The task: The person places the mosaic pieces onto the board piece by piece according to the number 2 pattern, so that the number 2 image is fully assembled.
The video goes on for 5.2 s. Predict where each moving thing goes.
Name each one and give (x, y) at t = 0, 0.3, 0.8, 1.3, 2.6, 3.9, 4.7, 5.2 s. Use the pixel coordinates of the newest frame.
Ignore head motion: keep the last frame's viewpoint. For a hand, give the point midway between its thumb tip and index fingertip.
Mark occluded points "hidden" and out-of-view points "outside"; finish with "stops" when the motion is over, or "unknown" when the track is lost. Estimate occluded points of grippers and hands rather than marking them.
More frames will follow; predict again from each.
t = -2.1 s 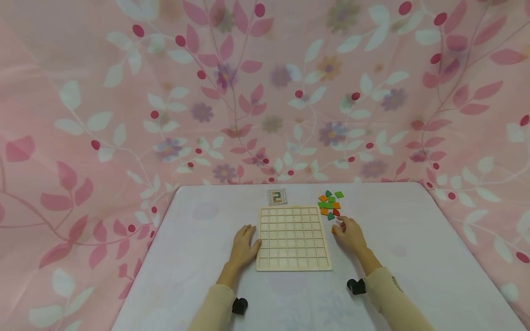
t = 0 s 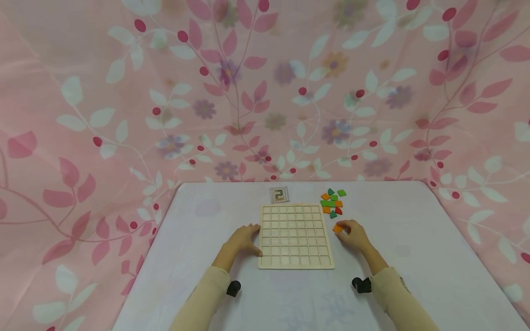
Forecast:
right hand: (336, 230) (338, 229) (339, 228) (341, 213) (335, 219) (327, 218) stops

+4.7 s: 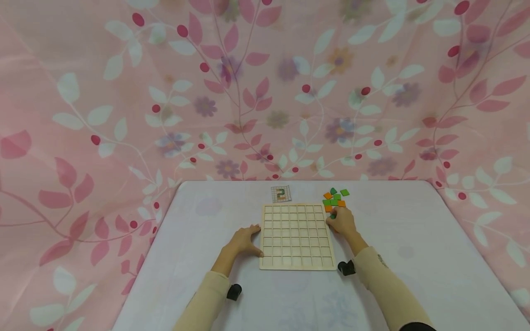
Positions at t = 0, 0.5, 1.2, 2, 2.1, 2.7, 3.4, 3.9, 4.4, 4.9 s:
dark green quarter-circle tile: (333, 215) (334, 214) (303, 213) stops
right hand: (329, 219) (329, 217) (299, 214) (297, 215) (297, 217) (303, 214) (305, 219) (330, 209) (335, 204) (330, 204)

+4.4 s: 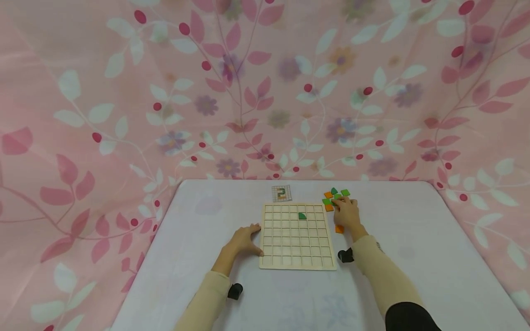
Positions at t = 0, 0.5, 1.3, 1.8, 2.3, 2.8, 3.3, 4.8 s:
light green square tile: (335, 201) (335, 203) (336, 205) (331, 204) (295, 214) stops
right hand: (335, 204) (330, 204) (337, 206) (329, 206) (292, 216) (289, 219) (289, 221) (332, 210)

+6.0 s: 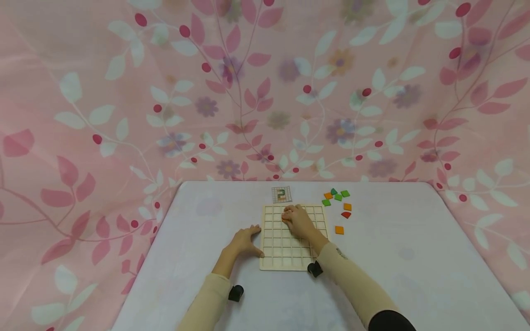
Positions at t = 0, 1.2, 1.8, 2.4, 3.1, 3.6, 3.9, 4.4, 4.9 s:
light green square tile: (338, 197) (338, 197) (337, 198) (335, 199) (323, 204) (297, 222) (299, 223) stops
right hand: (280, 220) (337, 203) (329, 196) (335, 200) (322, 206) (296, 223) (295, 224) (297, 227) (298, 226)

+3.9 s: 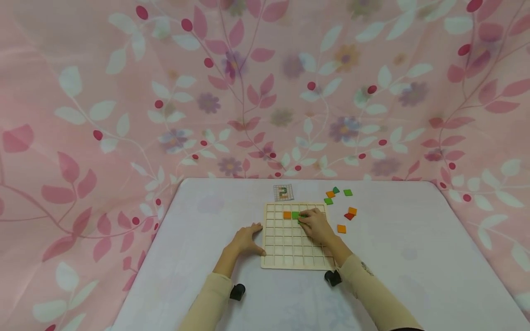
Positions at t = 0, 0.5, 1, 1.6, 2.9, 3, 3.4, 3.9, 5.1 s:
dark green quarter-circle tile: (335, 190) (335, 190) (335, 190) (335, 190) (337, 191) (337, 193) (340, 200) (341, 207) (342, 209)
right hand: (297, 223) (300, 225) (301, 225) (330, 204) (336, 197) (336, 197) (338, 203) (339, 211) (340, 209)

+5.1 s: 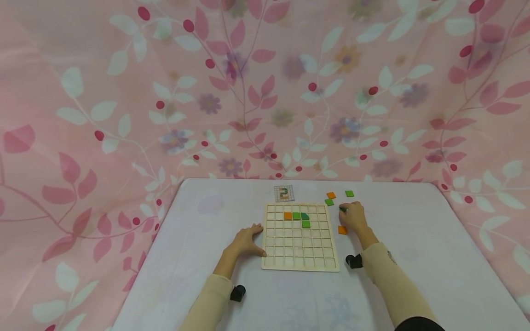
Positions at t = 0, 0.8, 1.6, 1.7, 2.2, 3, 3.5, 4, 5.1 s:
dark green quarter-circle tile: (343, 210) (342, 213) (310, 229) (308, 229) stops
right hand: (341, 210) (341, 213) (308, 231) (305, 232) (300, 232) (301, 237) (303, 237) (304, 236) (332, 205)

